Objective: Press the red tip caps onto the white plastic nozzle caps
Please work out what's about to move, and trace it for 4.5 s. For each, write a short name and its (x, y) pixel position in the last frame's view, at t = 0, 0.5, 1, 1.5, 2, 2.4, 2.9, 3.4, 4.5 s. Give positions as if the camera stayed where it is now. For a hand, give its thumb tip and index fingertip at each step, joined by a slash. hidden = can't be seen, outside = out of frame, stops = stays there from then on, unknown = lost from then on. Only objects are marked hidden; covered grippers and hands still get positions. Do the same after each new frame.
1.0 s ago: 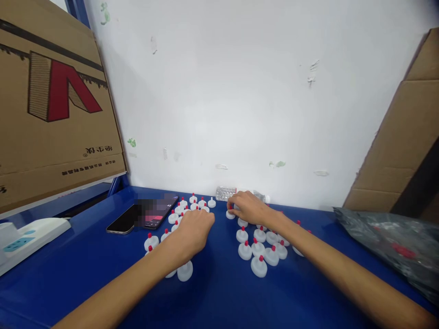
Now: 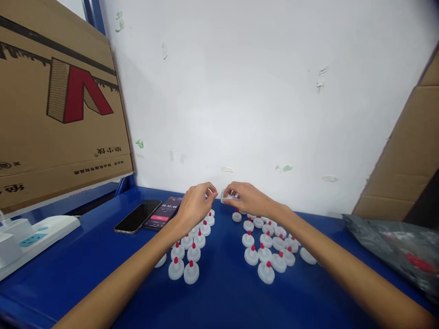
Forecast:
white plastic nozzle cap: (225, 196) (229, 198) (228, 198) (225, 199) (228, 207) (229, 212) stops
small red tip cap: (215, 194) (223, 195) hidden hidden hidden hidden hidden (229, 206) (229, 206)
left hand: (216, 192)/(217, 196) (225, 196)/(225, 199) (222, 196)/(220, 210) (220, 196)/(218, 211) (206, 184)/(208, 192) (202, 187)/(204, 194) (206, 186)/(214, 198) (200, 180)/(209, 190) (205, 191)/(213, 196)
right hand: (223, 202)/(224, 198) (231, 203)/(236, 202) (235, 204)/(237, 206) (230, 205)/(232, 207) (226, 218)/(224, 211) (229, 212)/(227, 207) (231, 210)/(230, 206) (237, 205)/(237, 199) (289, 200)/(291, 193)

